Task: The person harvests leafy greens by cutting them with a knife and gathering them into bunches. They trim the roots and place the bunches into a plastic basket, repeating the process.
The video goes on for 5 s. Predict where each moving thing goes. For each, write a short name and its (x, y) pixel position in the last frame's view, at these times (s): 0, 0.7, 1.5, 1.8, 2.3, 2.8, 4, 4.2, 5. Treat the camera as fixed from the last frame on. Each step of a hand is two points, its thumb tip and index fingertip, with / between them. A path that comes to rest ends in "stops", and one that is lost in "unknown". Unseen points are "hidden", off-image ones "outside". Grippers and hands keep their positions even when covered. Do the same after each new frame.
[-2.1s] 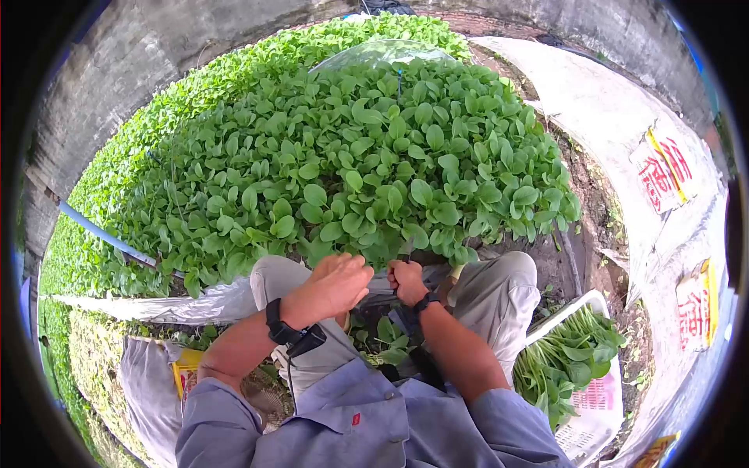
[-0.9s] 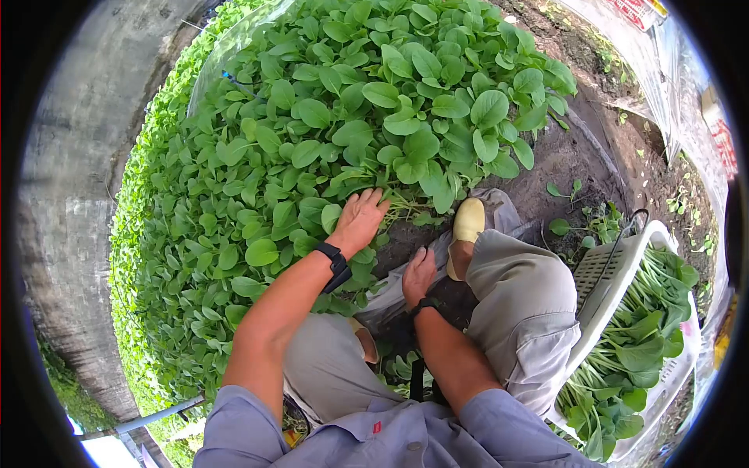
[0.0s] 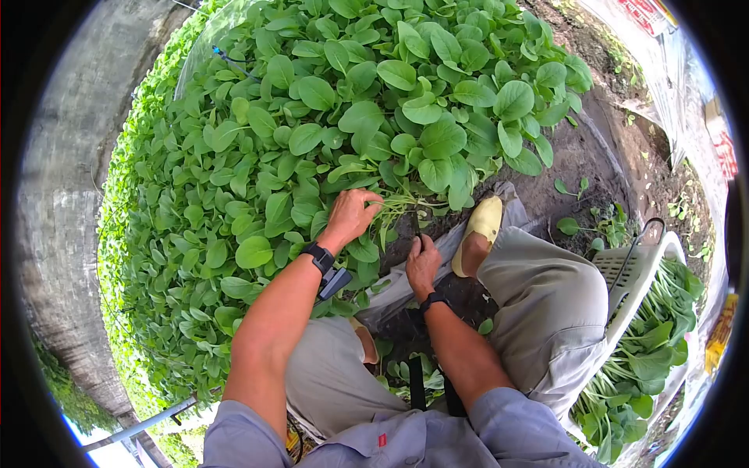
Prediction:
black-handled knife: (418, 232) (414, 231) (436, 194) (366, 235) (317, 290) (413, 233) (405, 263) (405, 265) (374, 232)
bunch of leafy greens: (377, 211) (375, 214) (375, 219) (317, 313) (309, 360) (345, 291) (367, 249) (366, 245) (302, 305)
left hand: (379, 206)/(379, 200) (377, 205)/(370, 196) (367, 234)/(369, 199) (312, 343)/(282, 323) (301, 347)/(326, 325) (358, 275)/(363, 274) (379, 217)/(378, 207) (377, 218)/(376, 208) (295, 304)/(292, 295)
right hand: (416, 237)/(418, 235) (412, 240)/(418, 232) (418, 197)/(417, 195) (341, 275)/(354, 277) (308, 327)/(312, 307) (372, 254)/(371, 259) (407, 223)/(409, 217) (401, 261)/(401, 261) (362, 276)/(369, 265)

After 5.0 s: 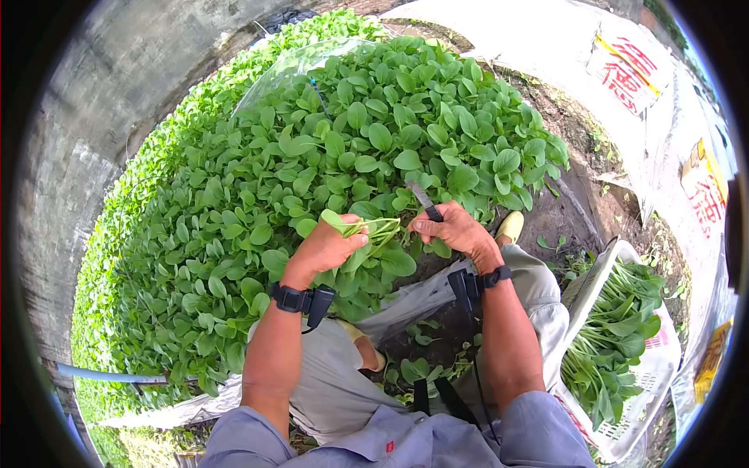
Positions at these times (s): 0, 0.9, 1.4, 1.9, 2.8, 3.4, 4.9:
black-handled knife: (425, 202) (432, 202) (413, 216) (434, 260) (418, 249) hidden (438, 176)
bunch of leafy greens: (365, 246) (356, 257) (376, 248) (389, 236) (391, 245) (380, 243) (363, 239)
left hand: (365, 239)/(359, 238) (366, 260)/(364, 258) (377, 253)/(364, 221) (392, 217)/(386, 212) (390, 226)/(390, 219) (377, 225)/(376, 221) (364, 235)/(362, 228)
right hand: (414, 227)/(415, 228) (412, 235)/(409, 218) (400, 234)/(402, 227) (429, 269)/(432, 264) (415, 250)/(416, 248) (407, 255)/(407, 247) (418, 210)/(417, 207)

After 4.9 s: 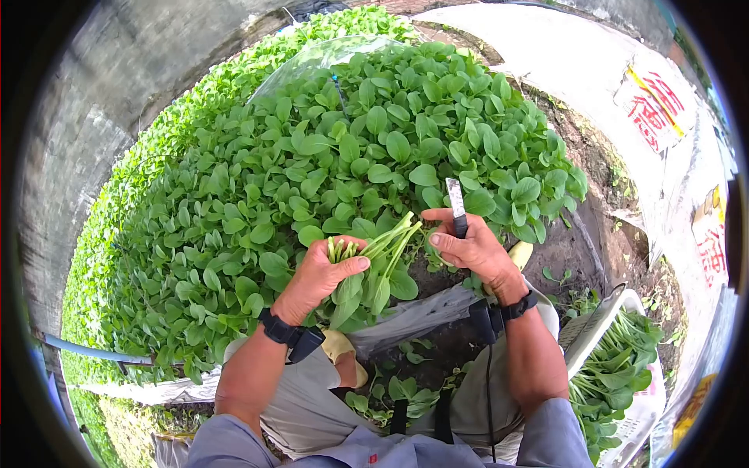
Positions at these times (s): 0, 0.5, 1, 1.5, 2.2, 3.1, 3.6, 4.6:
black-handled knife: (456, 207) (426, 228) (430, 228) hidden hidden (386, 263) (403, 209) (373, 278)
bunch of leafy greens: (367, 264) (387, 267) (397, 267) (417, 267) (368, 269) (360, 274) (364, 257) (347, 288)
left hand: (369, 262)/(367, 252) (382, 259)/(381, 236) (416, 269)/(415, 245) (435, 257)/(431, 250) (368, 260)/(365, 245) (359, 266)/(357, 258) (375, 238)/(372, 216) (345, 276)/(341, 270)
right hand: (431, 242)/(430, 237) (418, 253)/(421, 242) (407, 252)/(411, 244) (421, 274)/(423, 271) (397, 276)/(398, 264) (380, 255)/(377, 259) (377, 233)/(379, 229) (371, 283)/(371, 279)

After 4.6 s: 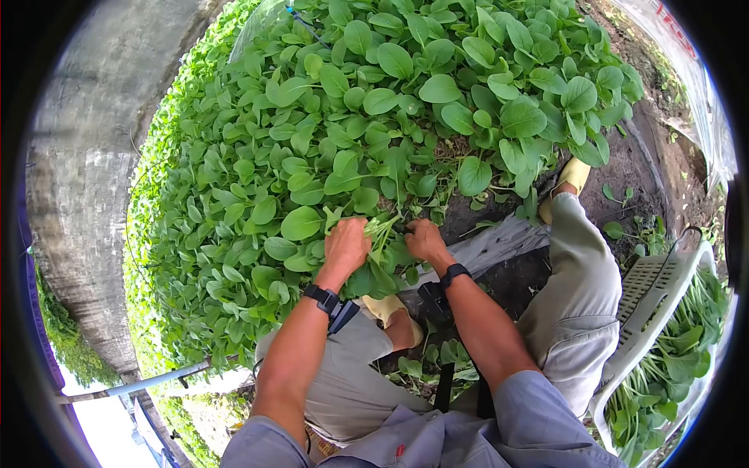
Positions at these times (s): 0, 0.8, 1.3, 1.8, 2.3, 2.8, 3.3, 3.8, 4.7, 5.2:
black-handled knife: (406, 227) (418, 220) (396, 229) (397, 239) (398, 214) (442, 250) (442, 252) (441, 253) (370, 182) (384, 224)
bunch of leafy greens: (373, 253) (380, 262) (372, 262) (373, 260) (363, 260) (389, 289) (393, 289) (397, 290) (331, 289) (363, 255)
left hand: (367, 239)/(362, 232) (376, 245)/(372, 230) (367, 256)/(359, 246) (369, 253)/(361, 244) (367, 257)/(356, 239) (405, 291)/(408, 276) (395, 293)/(402, 283) (399, 296)/(401, 283) (347, 272)/(345, 254) (365, 236)/(368, 222)
right hand: (405, 234)/(405, 228) (420, 232)/(421, 221) (402, 236)/(398, 225) (405, 243)/(399, 230) (385, 233)/(386, 233) (440, 257)/(441, 253) (442, 255)/(439, 248) (428, 269)/(429, 268) (360, 222)/(368, 228) (389, 234)/(381, 220)

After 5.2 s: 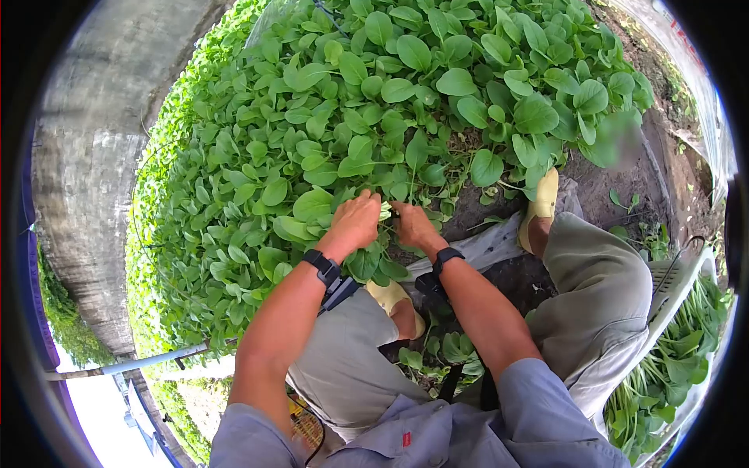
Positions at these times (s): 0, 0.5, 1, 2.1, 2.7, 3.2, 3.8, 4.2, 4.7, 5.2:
black-handled knife: (394, 212) (402, 228) (402, 166) (399, 237) (399, 231) (402, 182) (335, 204) (384, 198) (389, 232) (379, 219)
bunch of leafy greens: (372, 240) (363, 243) (336, 250) (361, 277) (357, 273) (330, 268) (315, 259) (305, 239) (347, 259) (345, 257)
left hand: (375, 221)/(379, 208) (345, 225)/(349, 215) (329, 237)/(330, 212) (364, 274)/(360, 261) (358, 267)/(355, 258) (340, 265)/(337, 246) (320, 231)/(315, 214) (280, 196)/(280, 192) (338, 250)/(335, 243) (337, 252)/(335, 241)
right hand: (399, 222)/(392, 208) (406, 238)/(399, 222) (372, 194)/(373, 190) (403, 244)/(399, 235) (401, 255)/(402, 257) (387, 206)/(390, 205) (328, 233)/(340, 221) (375, 225)/(381, 221) (392, 238)/(392, 234) (371, 232)/(366, 228)

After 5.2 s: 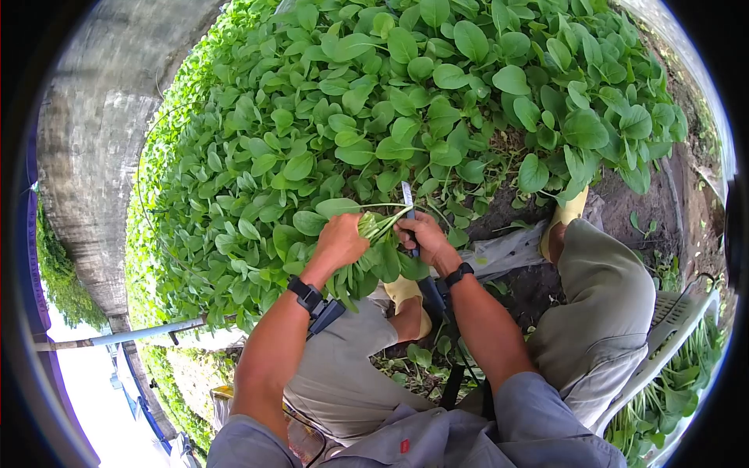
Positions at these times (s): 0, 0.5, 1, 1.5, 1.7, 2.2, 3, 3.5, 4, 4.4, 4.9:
black-handled knife: (410, 209) (392, 176) (422, 195) (413, 234) (408, 241) (406, 224) (400, 216) (401, 198) (333, 207) (339, 222) (387, 178)
bunch of leafy greens: (370, 246) (350, 249) (373, 266) (367, 271) (362, 268) (361, 238) (343, 239) (348, 237) (268, 314) (325, 340) (356, 292)
left hand: (364, 240)/(362, 228) (346, 240)/(342, 206) (383, 256)/(377, 243) (363, 268)/(362, 248) (361, 258)/(361, 251) (351, 232)/(353, 205) (339, 241)/(343, 233) (343, 241)/(349, 225) (250, 301)/(240, 251) (291, 313)/(283, 260) (339, 265)/(334, 225)
right hand: (400, 222)/(394, 217) (380, 200)/(385, 193) (414, 222)/(414, 220) (418, 243)/(414, 228) (418, 249)/(410, 238) (408, 236)/(401, 221) (384, 229)/(389, 208) (387, 197)/(390, 189) (302, 281)/(298, 244) (310, 315)/(322, 278) (349, 242)/(356, 220)

